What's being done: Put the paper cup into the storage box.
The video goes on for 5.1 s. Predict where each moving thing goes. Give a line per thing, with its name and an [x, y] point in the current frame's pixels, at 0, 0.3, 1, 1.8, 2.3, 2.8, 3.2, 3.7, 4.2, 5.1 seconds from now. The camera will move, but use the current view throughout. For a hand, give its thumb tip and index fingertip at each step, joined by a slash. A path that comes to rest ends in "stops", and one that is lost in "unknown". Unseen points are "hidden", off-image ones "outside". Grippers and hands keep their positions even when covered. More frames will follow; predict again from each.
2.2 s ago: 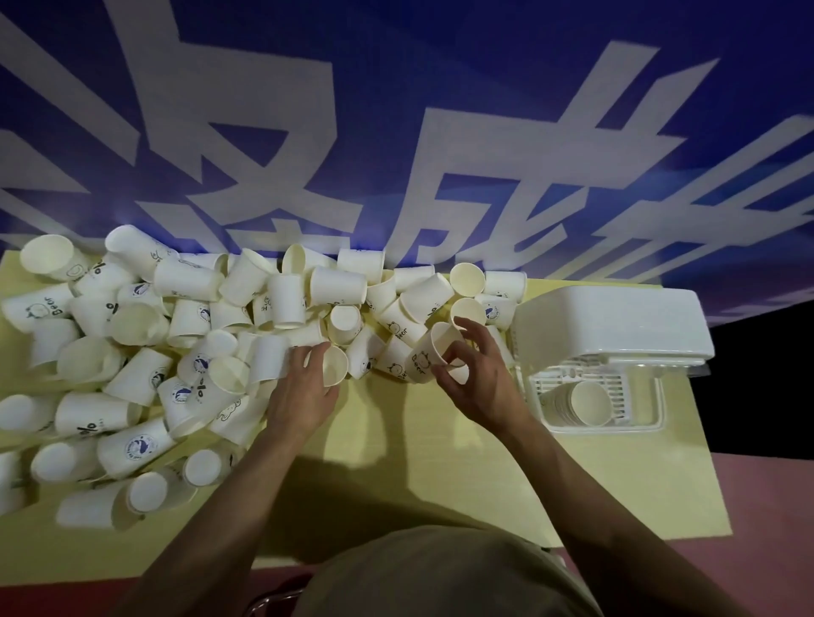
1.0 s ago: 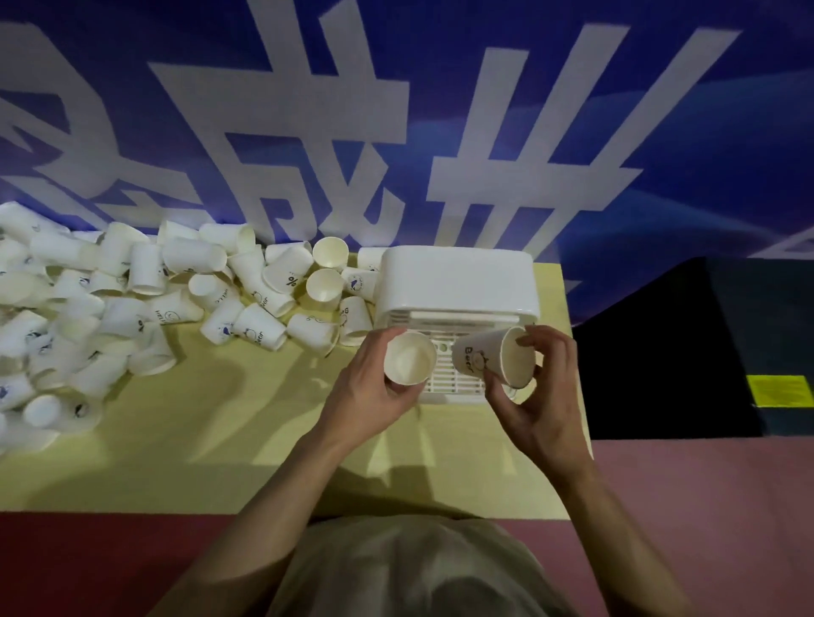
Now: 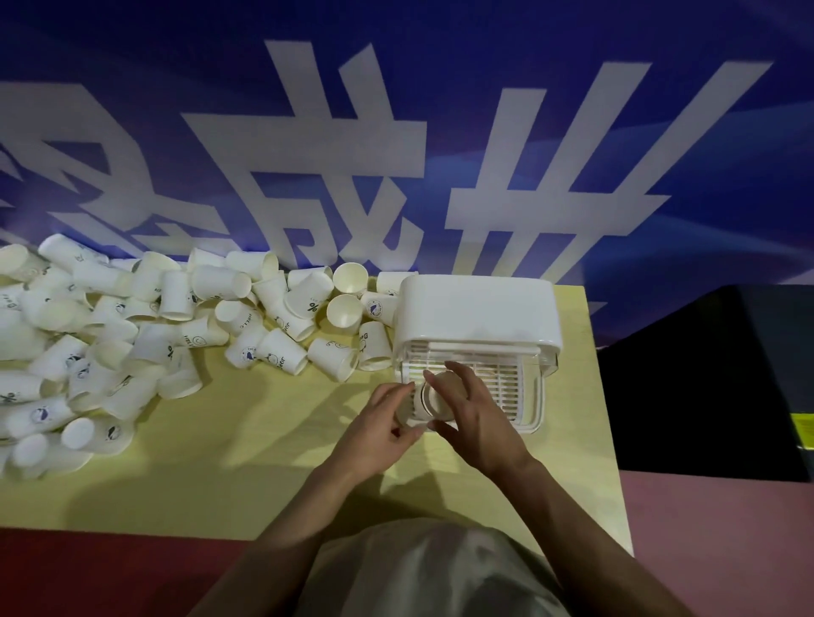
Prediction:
white paper cup: [441, 396] [437, 394] [440, 353] hidden hidden hidden hidden hidden hidden hidden
stack of paper cups: [417, 407] [421, 405] [437, 358] hidden hidden hidden hidden hidden hidden hidden
white paper cup: [332, 359] [332, 359] [332, 359] [332, 359] [332, 359] [332, 359] [334, 360] [330, 374] [342, 406] [385, 418]
white paper cup: [281, 351] [281, 351] [281, 351] [281, 351] [281, 351] [281, 351] [281, 351] [281, 351] [281, 351] [314, 362]
left hand: [426, 428]/[414, 381] [425, 436]/[416, 383] [437, 397]/[423, 337] [444, 394]/[424, 336] [393, 439]/[365, 384] [248, 416]/[232, 368] [196, 429]/[192, 382] [216, 410]/[215, 368] [262, 385]/[258, 347] [302, 375]/[298, 353]
right hand: [434, 427]/[428, 373] [433, 428]/[449, 364] [458, 393]/[457, 366] [454, 384]/[463, 374] [439, 427]/[446, 377] [328, 396]/[349, 357] [323, 398]/[347, 357] [316, 400]/[350, 365] [324, 421]/[347, 383] [375, 429]/[401, 390]

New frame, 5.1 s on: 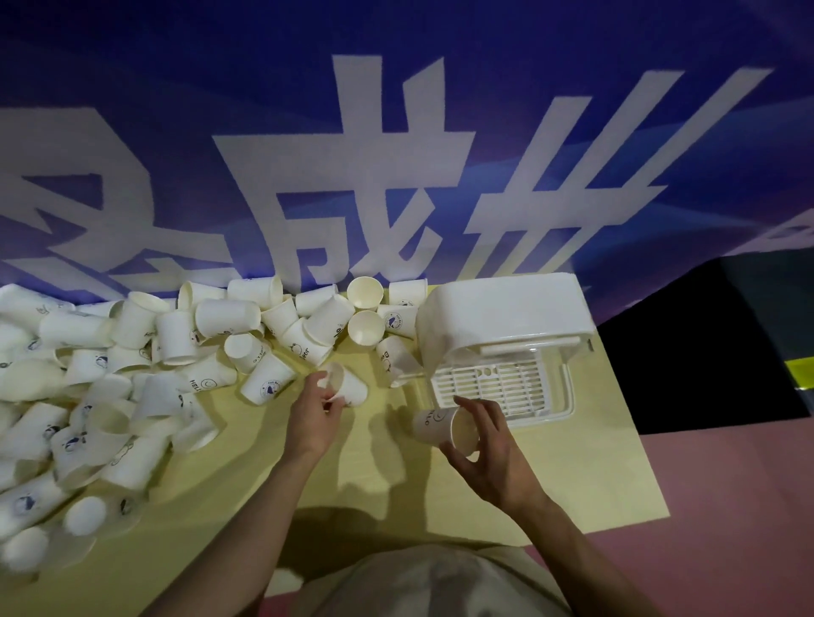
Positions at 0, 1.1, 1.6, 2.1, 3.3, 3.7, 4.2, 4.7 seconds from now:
white paper cup: [445, 429] [577, 401] [546, 405] [491, 398] [473, 400] stops
white paper cup: [343, 384] [477, 395] [480, 402] hidden hidden hidden hidden hidden
paper cup with blue logo: [267, 379] [267, 379] [267, 379] [267, 379] [267, 379] [294, 390] [301, 413] [282, 421]
white paper cup: [398, 360] [398, 360] [398, 360] [398, 360] [398, 360] [398, 360] [391, 360] [384, 385]
left hand: [340, 401]/[329, 379] [490, 417]/[487, 411] [492, 428]/[483, 417] [451, 439]/[434, 420] [286, 394]/[270, 370] [296, 407]/[288, 373] [304, 428]/[284, 398] [295, 441]/[267, 397]
right hand: [444, 442]/[460, 399] [581, 414]/[587, 372] [551, 424]/[549, 375] [487, 425]/[485, 373] [394, 403]/[402, 371] [384, 386]/[397, 353] [374, 369]/[399, 351] [376, 402]/[406, 385]

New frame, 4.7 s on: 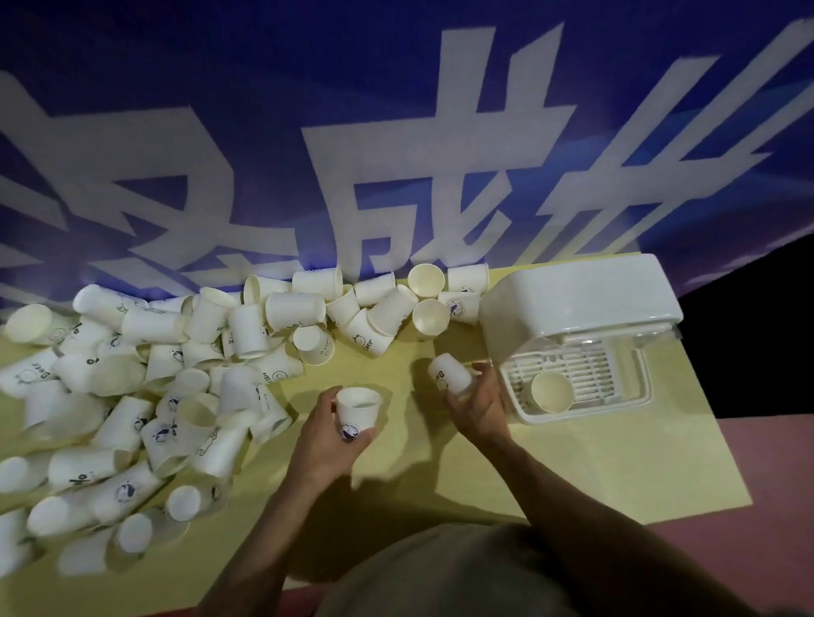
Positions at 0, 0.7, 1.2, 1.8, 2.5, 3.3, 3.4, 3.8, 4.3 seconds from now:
paper cup with blue logo: [356, 412] [521, 406] [569, 392] [562, 393] [548, 397] hidden hidden hidden hidden
white paper cup: [450, 374] [597, 406] [669, 420] [662, 411] [591, 391] [553, 388] stops
left hand: [375, 433]/[342, 389] [546, 434]/[515, 384] [586, 414]/[574, 365] [588, 413]/[559, 369] [569, 431]/[539, 384] [500, 454]/[480, 416] [482, 446]/[462, 410] [408, 378]/[385, 346] [395, 382]/[376, 345]
right hand: [446, 392]/[475, 374] [623, 428]/[641, 393] [710, 443]/[723, 413] [699, 432]/[706, 397] [614, 411]/[616, 362] [554, 421]/[561, 370] [557, 425]/[568, 374] [497, 432]/[504, 375] [427, 342]/[444, 305]

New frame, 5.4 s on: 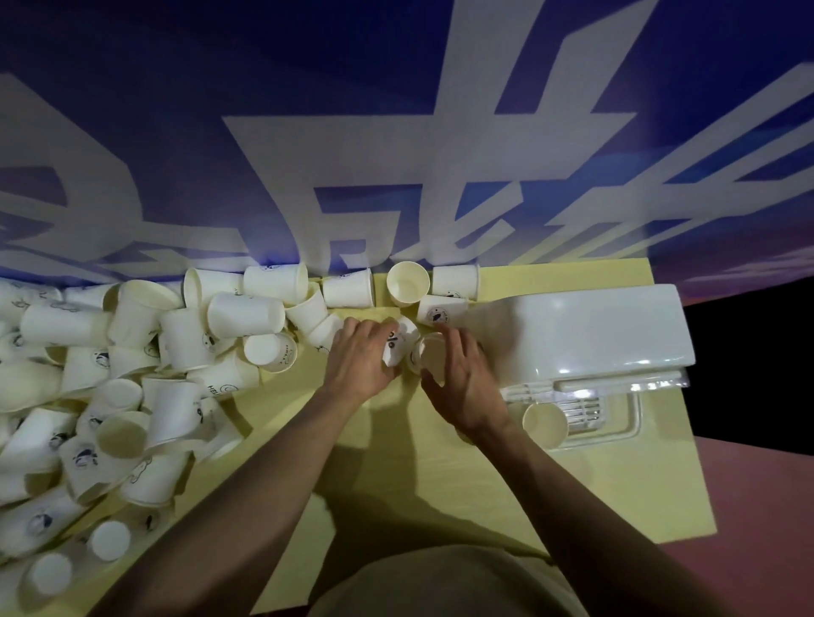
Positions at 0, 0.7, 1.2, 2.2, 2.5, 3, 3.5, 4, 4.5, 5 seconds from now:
white paper cup: [430, 356] [460, 367] [561, 468] [661, 468] [615, 446] [537, 423] [522, 419] [532, 417] stops
paper cup with percent sign: [398, 342] [413, 365] [479, 445] [528, 415] [530, 417] hidden hidden hidden hidden hidden
left hand: [399, 371]/[391, 322] [415, 398]/[399, 346] [490, 483]/[473, 419] [546, 444]/[543, 392] [545, 461]/[532, 406] [517, 494]/[507, 456] [442, 511]/[432, 476] [339, 479]/[325, 444] [270, 436]/[253, 399] [250, 378]/[229, 343]
right hand: [425, 375]/[436, 326] [446, 397]/[455, 341] [566, 507]/[592, 460] [679, 500]/[700, 454] [635, 476]/[643, 428] [547, 456]/[544, 410] [523, 461]/[524, 408] [444, 456]/[447, 409] [334, 376]/[338, 325] [329, 365]/[341, 306]

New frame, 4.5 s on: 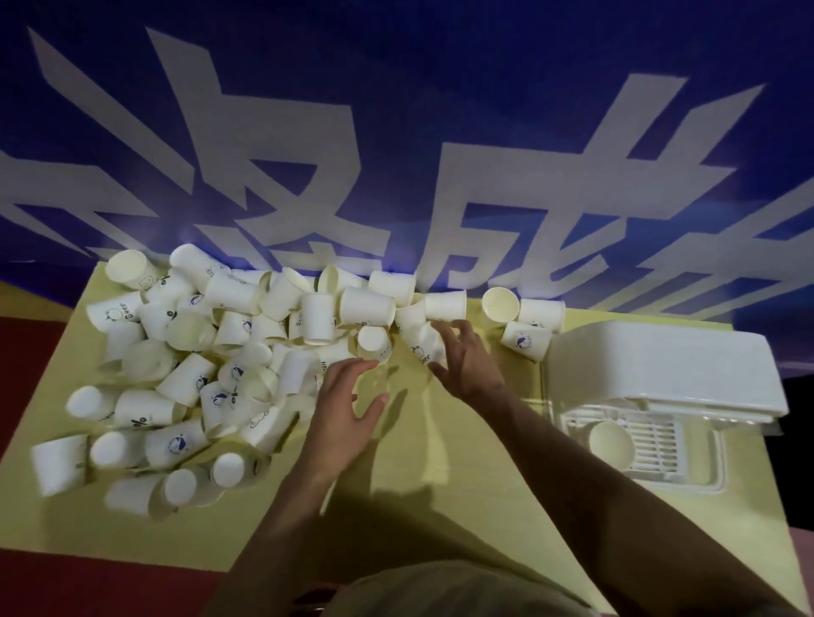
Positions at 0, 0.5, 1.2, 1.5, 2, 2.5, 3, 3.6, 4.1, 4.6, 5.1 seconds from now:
white paper cup: [426, 343] [425, 347] [423, 349] [395, 382] [351, 402] [371, 424] [450, 451] [655, 496] [790, 517] [800, 506] [695, 468]
paper cup with percent sign: [366, 308] [366, 308] [388, 312] [391, 331] [322, 368] [310, 378] [404, 396] [540, 451] [622, 456] [610, 451] [598, 454]
left hand: [383, 398]/[377, 364] [370, 351]/[359, 321] [384, 332]/[382, 314] [387, 358]/[386, 338] [305, 396]/[301, 376] [317, 399]/[286, 384] [403, 404]/[394, 385] [564, 478]/[545, 476] [667, 490]/[649, 431] [650, 481]/[625, 430] [640, 491]/[618, 434]
right hand: [430, 369]/[440, 327] [420, 364]/[438, 316] [452, 379]/[460, 385] [439, 386]/[454, 376] [377, 429]/[365, 388] [384, 454]/[373, 396] [447, 475]/[455, 425] [614, 513]/[656, 482] [734, 535]/[764, 467] [748, 522]/[775, 465] [673, 486]/[683, 431]

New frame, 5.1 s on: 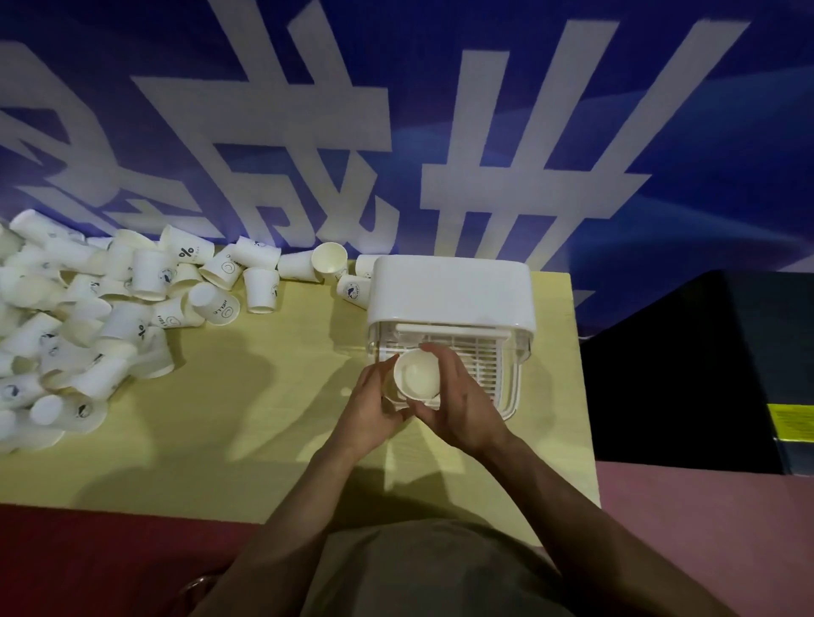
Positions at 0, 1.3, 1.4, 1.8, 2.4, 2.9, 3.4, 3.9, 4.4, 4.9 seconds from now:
white paper cup: [417, 375] [440, 372] [442, 375] [433, 376] [433, 376] [433, 376] [433, 376] [433, 376] hidden hidden
white paper cup: [261, 289] [261, 289] [261, 289] [261, 289] [261, 289] [268, 282] [266, 291] [261, 297] [373, 356] [437, 378]
white paper cup: [329, 260] [329, 260] [329, 260] [329, 260] [329, 260] [329, 260] [328, 258] [315, 248] [446, 373] [507, 387]
left hand: [414, 413]/[400, 363] [427, 395]/[427, 360] [429, 397]/[428, 362] [409, 409]/[407, 370] [246, 305]/[238, 282] [269, 294]/[255, 266] [270, 290]/[243, 268] [261, 302]/[238, 272] [381, 382]/[369, 321] [446, 400]/[441, 353]
right hand: [409, 396]/[424, 347] [434, 394]/[454, 365] [437, 397]/[454, 366] [439, 404]/[462, 366] [287, 329]/[304, 301] [310, 284]/[331, 246] [313, 273]/[338, 234] [299, 266]/[320, 220] [429, 394]/[470, 348] [496, 412]/[537, 366]

